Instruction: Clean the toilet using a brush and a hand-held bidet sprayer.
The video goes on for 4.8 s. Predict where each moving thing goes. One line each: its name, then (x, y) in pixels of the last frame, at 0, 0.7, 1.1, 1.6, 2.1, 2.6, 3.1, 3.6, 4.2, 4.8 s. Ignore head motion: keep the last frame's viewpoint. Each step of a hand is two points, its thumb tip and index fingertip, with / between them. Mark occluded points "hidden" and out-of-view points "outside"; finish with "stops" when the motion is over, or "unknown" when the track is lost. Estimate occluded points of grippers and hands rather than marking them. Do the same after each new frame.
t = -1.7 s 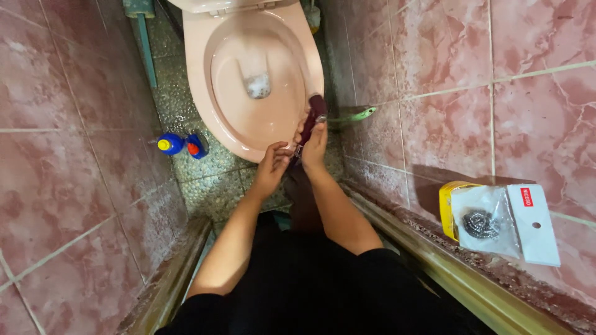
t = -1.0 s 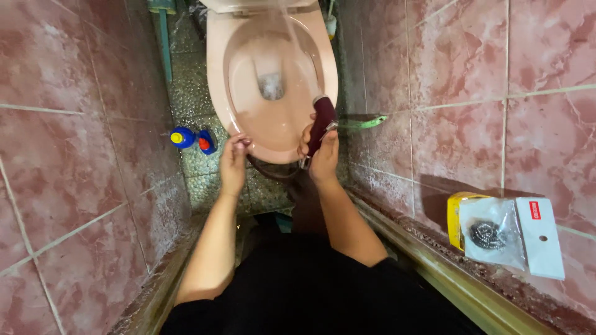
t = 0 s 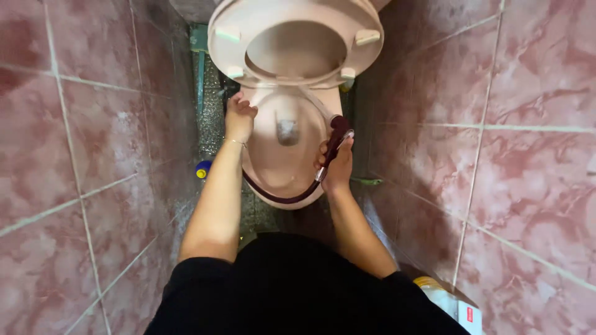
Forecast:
maroon bidet sprayer: (334, 141) (311, 147) (317, 200) (289, 210) (290, 188) (307, 153) (322, 173) (316, 172) (337, 185) (285, 176)
pink toilet seat: (296, 47) (304, 60) (304, 123) (302, 153) (302, 152) (303, 152) (299, 153) (297, 149) (307, 144) (307, 144)
left hand: (256, 108)/(243, 94) (237, 47)/(229, 30) (248, 149)/(251, 123) (249, 169)/(247, 161) (261, 179)/(255, 169) (262, 178)/(252, 170) (266, 184)/(261, 181) (263, 185)/(263, 181) (283, 222)/(284, 211) (290, 190)/(281, 175)
right hand: (353, 138)/(330, 137) (327, 156)/(299, 143) (331, 212)/(309, 193) (298, 204)/(282, 205) (303, 178)/(283, 184) (322, 146)/(299, 152) (336, 174)/(318, 164) (324, 175)/(311, 165) (356, 193)/(335, 177) (353, 246)/(356, 231)

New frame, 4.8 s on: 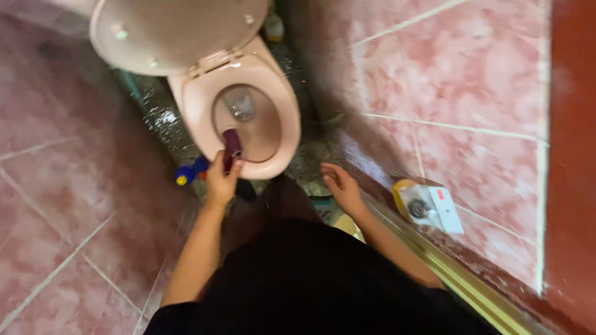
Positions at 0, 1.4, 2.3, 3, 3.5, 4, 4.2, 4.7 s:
maroon bidet sprayer: (231, 150) (312, 126) (273, 136) (241, 156) (249, 155) (258, 155) (264, 154) (278, 163)
white plastic package with red logo: (431, 207) (423, 186) (330, 144) (274, 139) (263, 144) (272, 151) (278, 154) (256, 160)
steel wool scrubber: (418, 207) (413, 186) (340, 158) (283, 137) (273, 139) (274, 146) hidden hidden
left hand: (242, 160)/(229, 150) (316, 138)/(306, 134) (291, 150)/(289, 150) (268, 158)/(263, 172) (272, 157)/(267, 164) (274, 158)/(267, 159) (275, 161)/(267, 159) (286, 169)/(282, 161)
right hand: (324, 179)/(322, 165) (409, 202)/(431, 205) (351, 144)/(353, 140) (289, 181)/(290, 151) (282, 163)/(282, 151) (290, 142)/(289, 137) (289, 153)/(282, 150) (288, 162)/(276, 154)

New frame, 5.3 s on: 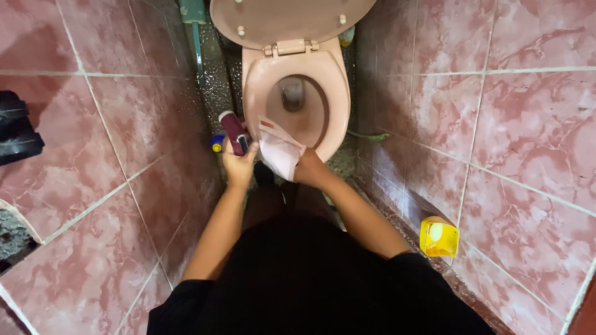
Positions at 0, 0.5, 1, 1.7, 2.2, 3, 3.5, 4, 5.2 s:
maroon bidet sprayer: (234, 133) (232, 133) (261, 148) (329, 156) (353, 155) (346, 135) (340, 140) (318, 137) (266, 139)
white plastic package with red logo: (278, 150) (264, 135) (295, 154) (368, 159) (412, 211) (431, 231) (436, 236) (391, 194) hidden
steel wool scrubber: hidden (304, 142) (321, 158) (381, 184) (418, 240) (423, 247) (426, 251) (391, 219) (377, 156)
left hand: (258, 140)/(245, 127) (252, 137)/(248, 135) (278, 154)/(273, 155) (329, 168)/(319, 154) (353, 163)/(344, 150) (347, 144)/(338, 141) (342, 149)/(333, 145) (320, 146)/(313, 143) (270, 145)/(272, 140)
right hand: (279, 165)/(274, 145) (302, 158)/(296, 134) (301, 163)/(306, 146) (364, 175)/(365, 173) (408, 222)/(413, 220) (434, 240)/(440, 240) (428, 236)/(427, 241) (387, 209)/(388, 216) (381, 177)/(383, 177)

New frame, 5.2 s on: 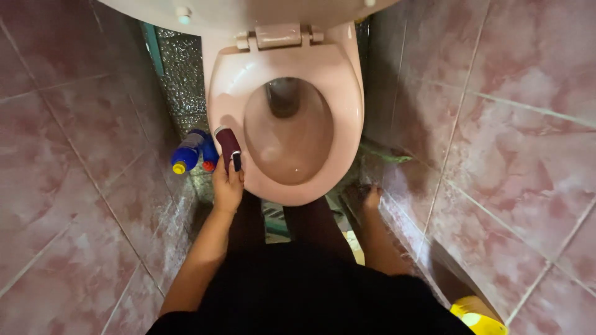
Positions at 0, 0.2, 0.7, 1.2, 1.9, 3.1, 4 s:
maroon bidet sprayer: (229, 150) (227, 150) (240, 156) (237, 159) (241, 157) (245, 153) (246, 146)
steel wool scrubber: (372, 170) (370, 157) (285, 59) (262, 62) (217, 82) (320, 33) (374, 93)
left hand: (234, 159)/(237, 151) (231, 161)/(229, 148) (242, 167)/(238, 159) (237, 169)/(233, 160) (242, 169)/(236, 160) (249, 162)/(238, 146) (249, 157)/(240, 158)
right hand: (373, 180)/(374, 179) (361, 153)/(369, 145) (309, 57)/(323, 40) (264, 69)/(261, 58) (224, 91)/(216, 85) (323, 41)/(321, 26) (378, 95)/(377, 81)

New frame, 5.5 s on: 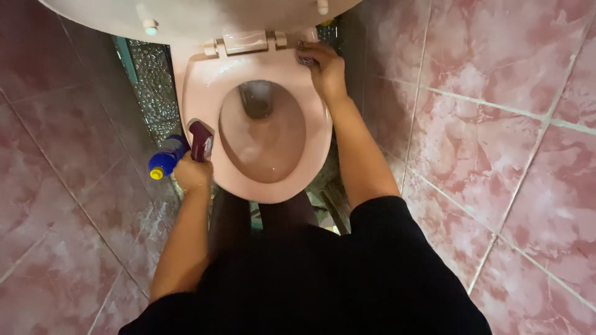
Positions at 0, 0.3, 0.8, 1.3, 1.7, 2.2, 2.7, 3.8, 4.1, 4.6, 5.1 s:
maroon bidet sprayer: (200, 140) (200, 141) (203, 139) (201, 138) (204, 139) (201, 138) (202, 139) (189, 154) (190, 158) (201, 158) (200, 163)
steel wool scrubber: (306, 54) (323, 121) (313, 88) (319, 105) (299, 182) (301, 165) (287, 182) (230, 151) (228, 146) (186, 85) (181, 79)
left hand: (202, 156)/(197, 156) (205, 156)/(197, 158) (205, 153)/(200, 153) (206, 150)/(197, 152) (207, 153)/(200, 151) (206, 155)/(201, 152) (206, 153)/(198, 152) (200, 163)/(193, 157) (201, 167)/(195, 160) (211, 169)/(203, 169) (210, 176)/(200, 165)
right hand: (311, 63)/(302, 53) (325, 131)/(319, 126) (318, 103)/(309, 93) (320, 119)/(313, 108) (308, 195)/(297, 186) (300, 178)/(293, 163) (287, 191)/(282, 182) (245, 185)/(234, 179) (235, 168)/(227, 163) (196, 81)/(185, 69) (214, 64)/(205, 44)

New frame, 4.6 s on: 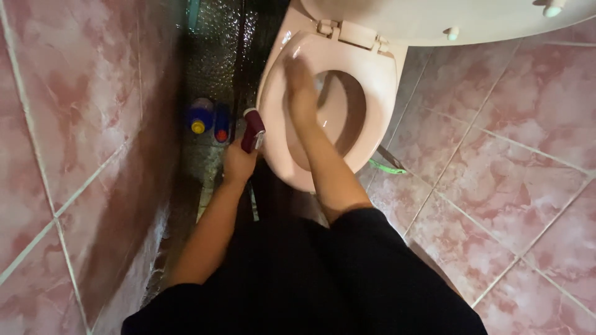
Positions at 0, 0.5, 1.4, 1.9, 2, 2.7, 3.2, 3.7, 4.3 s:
maroon bidet sprayer: (252, 130) (254, 135) (250, 133) (254, 132) (251, 133) (239, 183) (263, 205) stops
pink toilet lid: (438, 19) (438, 19) (438, 19) (438, 19) (438, 19) (355, 149) (312, 129) (309, 124) (309, 124)
steel wool scrubber: (292, 59) (290, 51) (383, 118) (372, 155) (429, 124) (416, 202) (366, 195) (336, 191) (321, 179)
left hand: (260, 145)/(249, 141) (259, 152)/(251, 137) (255, 150)/(246, 138) (263, 150)/(254, 140) (261, 152)/(251, 141) (257, 193)/(254, 191) (266, 215)/(261, 201) (270, 223)/(260, 197) (266, 218)/(259, 197)
right hand: (303, 60)/(301, 44) (330, 52)/(332, 33) (385, 113)/(387, 108) (378, 146)/(374, 148) (438, 120)/(450, 111) (401, 193)/(412, 192) (332, 191)/(336, 180) (329, 192)/(338, 182) (318, 181)/(323, 172)

